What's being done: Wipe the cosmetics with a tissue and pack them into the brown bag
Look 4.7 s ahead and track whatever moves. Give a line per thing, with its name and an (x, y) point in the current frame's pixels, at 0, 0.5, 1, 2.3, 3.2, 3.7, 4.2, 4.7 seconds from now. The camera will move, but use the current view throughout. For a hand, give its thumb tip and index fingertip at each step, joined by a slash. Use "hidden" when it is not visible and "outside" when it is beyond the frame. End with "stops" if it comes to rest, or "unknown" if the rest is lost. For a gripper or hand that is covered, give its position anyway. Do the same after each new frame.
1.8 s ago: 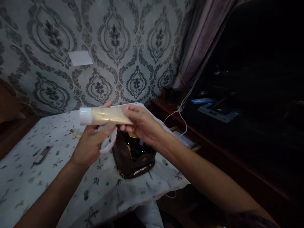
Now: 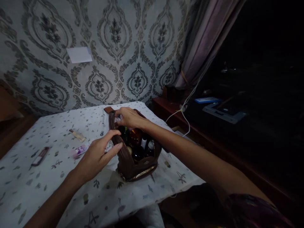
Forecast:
white tissue: hidden hidden hidden hidden hidden (38, 175) (64, 169) (64, 173)
small gold tube with dark cap: (77, 135) (77, 135) (77, 135) (76, 154) (72, 174) (55, 180) (61, 165) (65, 160)
left hand: (121, 143)/(122, 135) (122, 143)/(124, 136) (112, 147)/(110, 130) (73, 157)/(75, 155) (73, 179)/(69, 175) (29, 158)/(41, 164) (49, 159)/(63, 157) (69, 165)/(74, 164)

